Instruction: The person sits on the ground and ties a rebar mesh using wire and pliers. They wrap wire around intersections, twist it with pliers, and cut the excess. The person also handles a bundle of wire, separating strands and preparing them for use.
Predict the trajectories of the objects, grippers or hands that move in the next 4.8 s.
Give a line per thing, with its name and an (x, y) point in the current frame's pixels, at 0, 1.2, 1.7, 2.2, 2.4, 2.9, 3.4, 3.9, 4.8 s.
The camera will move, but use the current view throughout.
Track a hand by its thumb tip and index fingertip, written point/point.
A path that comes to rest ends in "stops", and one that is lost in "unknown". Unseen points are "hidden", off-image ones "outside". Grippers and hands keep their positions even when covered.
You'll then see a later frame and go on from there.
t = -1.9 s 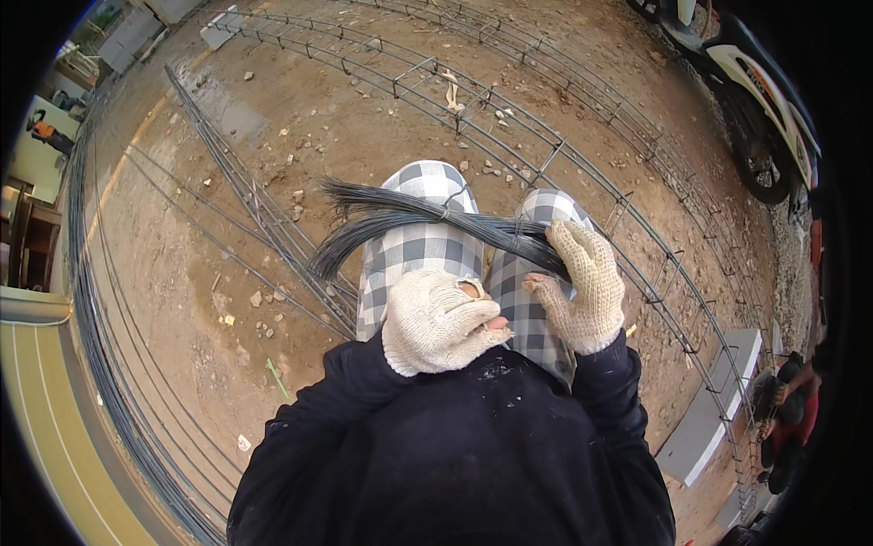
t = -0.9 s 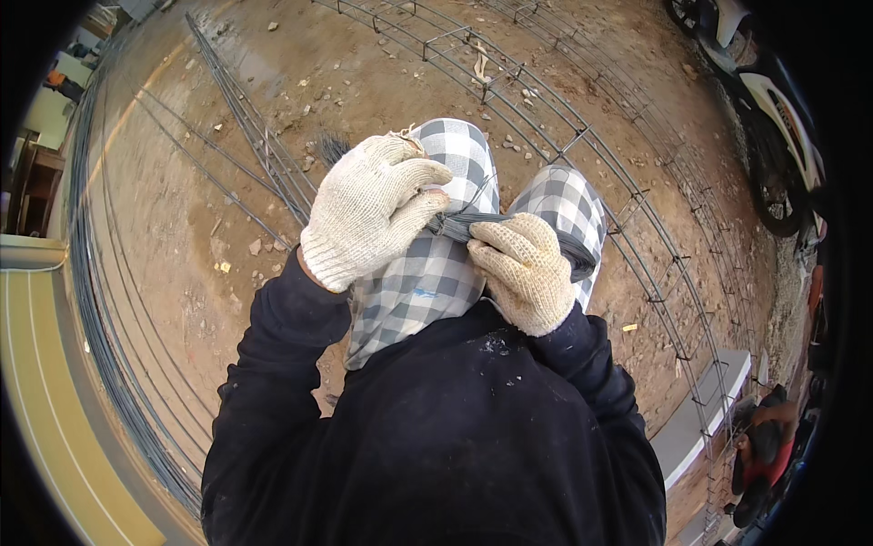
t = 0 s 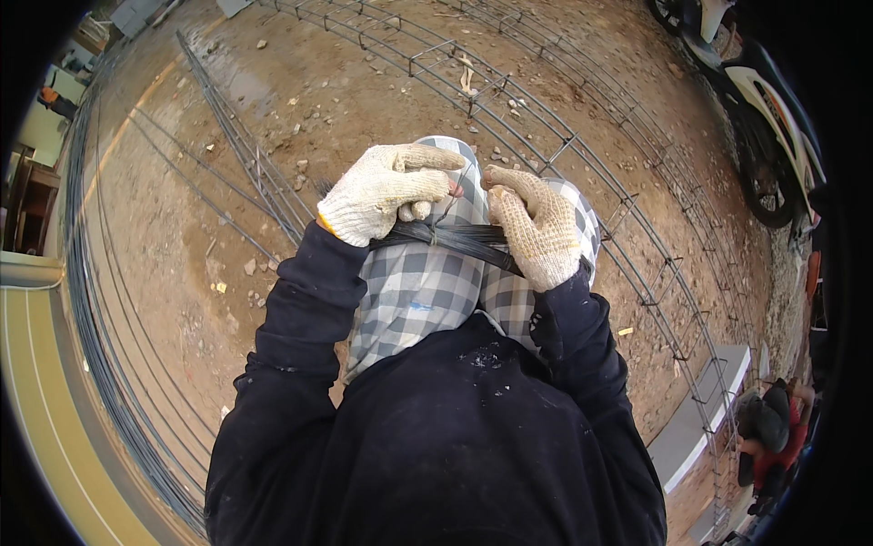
left hand: (448, 181)/(459, 165) (440, 176)/(450, 166) (445, 186)/(453, 178) (451, 188)/(463, 180) (459, 189)/(466, 175) (448, 173)/(441, 132) (435, 164)/(442, 124) (456, 187)/(471, 166) (464, 199)/(441, 122)
right hand: (495, 195)/(489, 181) (465, 191)/(464, 198) (474, 187)/(468, 183) (475, 190)/(471, 188) (481, 208)/(480, 203) (474, 211)/(469, 190) (474, 199)/(470, 177) (488, 207)/(488, 195) (456, 177)/(447, 170)

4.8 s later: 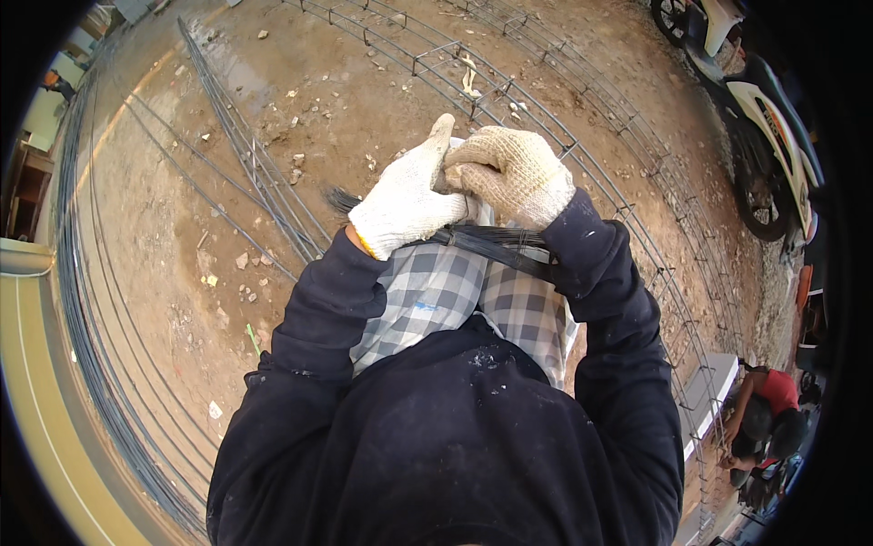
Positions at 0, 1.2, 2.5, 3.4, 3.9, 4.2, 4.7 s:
single strand of tie wire: hidden hidden (443, 196) (439, 211) (420, 223) (437, 201) (422, 205)
left hand: (469, 202)/(448, 123) (463, 211)/(478, 117) (433, 183)/(417, 151) (418, 255)/(412, 246) (429, 261)/(438, 243) (443, 218)/(434, 194) (429, 210)/(408, 206)
right hand: (462, 179)/(453, 172) (458, 171)/(454, 164) (441, 163)/(436, 156) (444, 192)/(451, 180) (412, 196)/(412, 189) (458, 214)/(448, 193) (435, 223)/(434, 204)

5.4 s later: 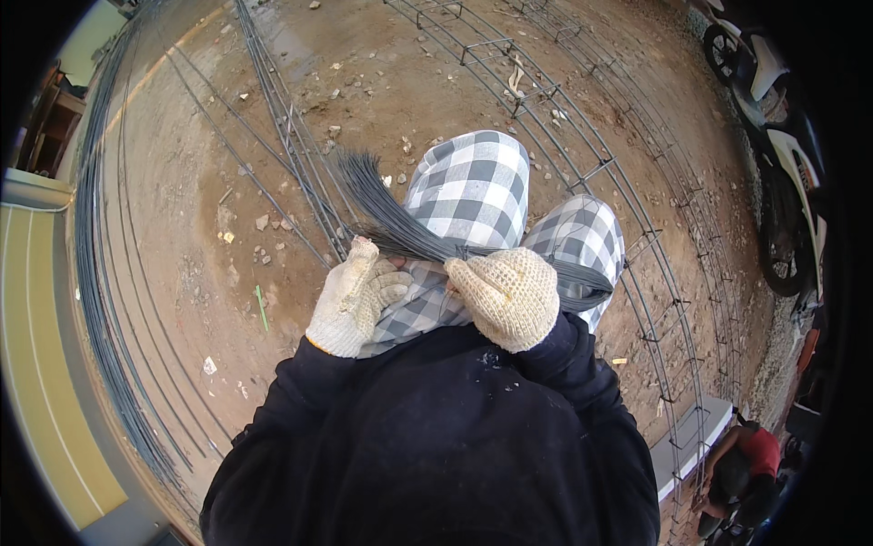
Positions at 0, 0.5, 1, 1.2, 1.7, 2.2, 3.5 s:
bundle of dark tie wire: (445, 250) (456, 315) (513, 264) (517, 258) (509, 265) (546, 319) (520, 249)
single strand of tie wire: (447, 273) (486, 198) (494, 254) (497, 281) (528, 257) (495, 347) (492, 299)
left hand: (369, 241)/(391, 252) (452, 280)/(435, 232) (447, 163)/(453, 152) (444, 166)/(445, 161) (452, 187)/(450, 184) (509, 249)/(524, 219) (444, 159)/(444, 160)
right hand: (464, 296)/(448, 264) (487, 229)/(489, 221) (599, 185)/(605, 156) (558, 306)/(549, 263) (543, 250)/(542, 237) (486, 239)/(490, 235) (478, 340)/(480, 320)

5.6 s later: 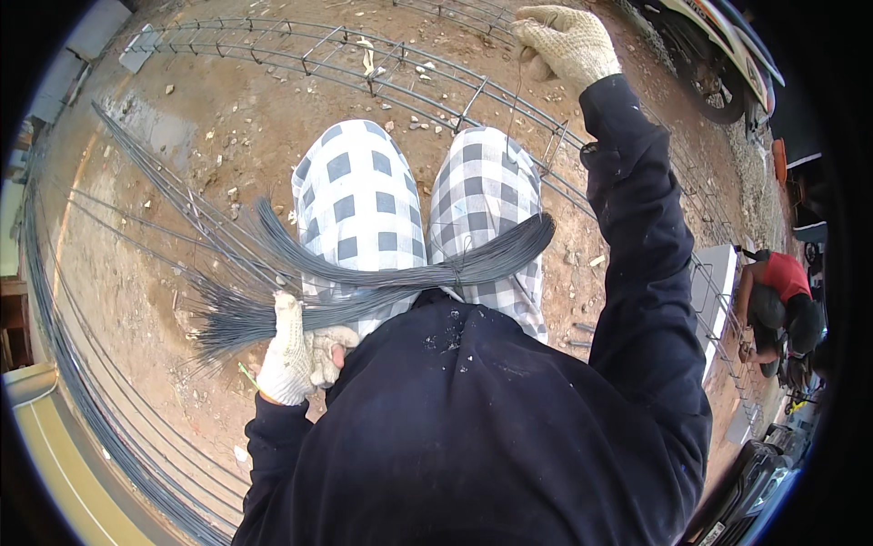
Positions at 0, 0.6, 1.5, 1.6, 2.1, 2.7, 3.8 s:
bundle of dark tie wire: (409, 280) (369, 307) stops
single strand of tie wire: (516, 102) (412, 79) (236, 180) (234, 183) (307, 196) (328, 174) (276, 231)
left hand: (276, 291)/(345, 334) (366, 194)/(351, 158) (224, 133)/(201, 126) (209, 137)/(174, 132) (234, 140)/(227, 122) (240, 122)/(244, 102) (208, 166)/(203, 160)
right hand: (515, 24)/(510, 25) (405, 9)/(389, 6) (330, 148)/(328, 159) (332, 151)/(327, 161) (431, 228)/(418, 229) (382, 111)/(374, 75) (356, 248)/(336, 210)

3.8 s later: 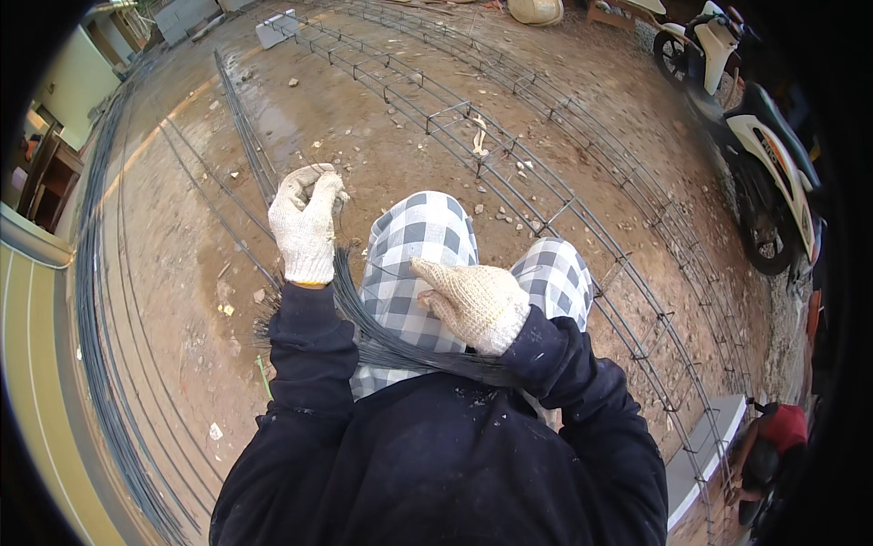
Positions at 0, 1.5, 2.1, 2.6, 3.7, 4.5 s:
bundle of dark tie wire: (416, 358) (416, 358) (421, 353) (263, 282) hidden (338, 302)
single strand of tie wire: (371, 262) (406, 230) hidden hidden hidden hidden
left hand: (330, 178)/(326, 170) (315, 195)/(315, 175) (498, 386)/(503, 346) (276, 266)/(272, 265) (360, 125)/(362, 118) (339, 169)/(333, 157)
right hand: (429, 304)/(424, 266) (479, 275)/(467, 255) (637, 257)/(639, 242) (559, 193)/(561, 158) (475, 197)/(480, 172) (466, 171)/(472, 151)

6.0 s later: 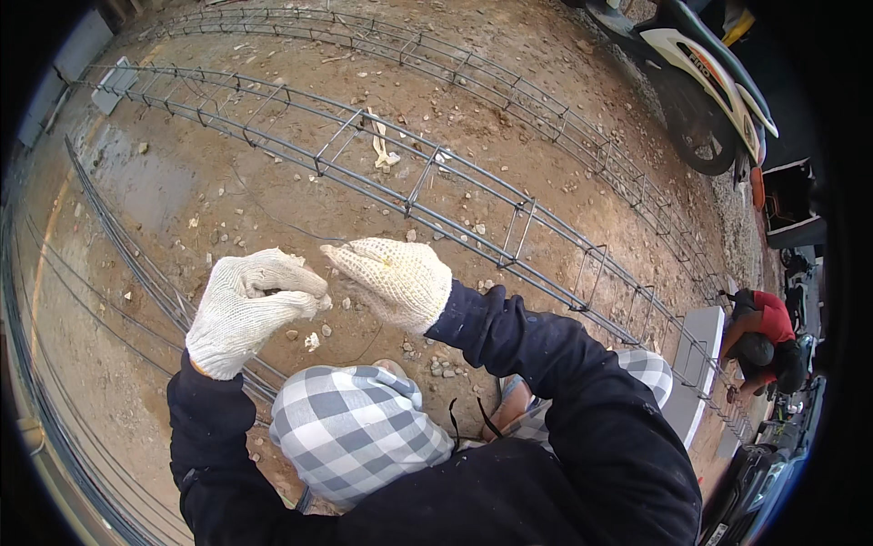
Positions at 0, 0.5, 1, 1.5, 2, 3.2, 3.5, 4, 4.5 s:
single strand of tie wire: (293, 228) (509, 299) (504, 362) (482, 333) (486, 338) (538, 334) (533, 340) (537, 347) (533, 362)
left hand: (316, 308)/(323, 290) (517, 331)/(513, 302) (466, 284)/(466, 273) (456, 282)/(462, 267) (476, 295)/(486, 275) (534, 342)/(535, 335) (529, 345)/(528, 331) (532, 352)/(529, 339) (536, 353)/(537, 353)
right hand: (355, 287)/(332, 239) (522, 325)/(526, 286) (572, 317)/(563, 279) (519, 367)/(516, 330) (513, 367)/(512, 339) (547, 337)/(546, 326) (545, 341)/(542, 333) (548, 342)/(540, 338) (554, 339)/(546, 335)

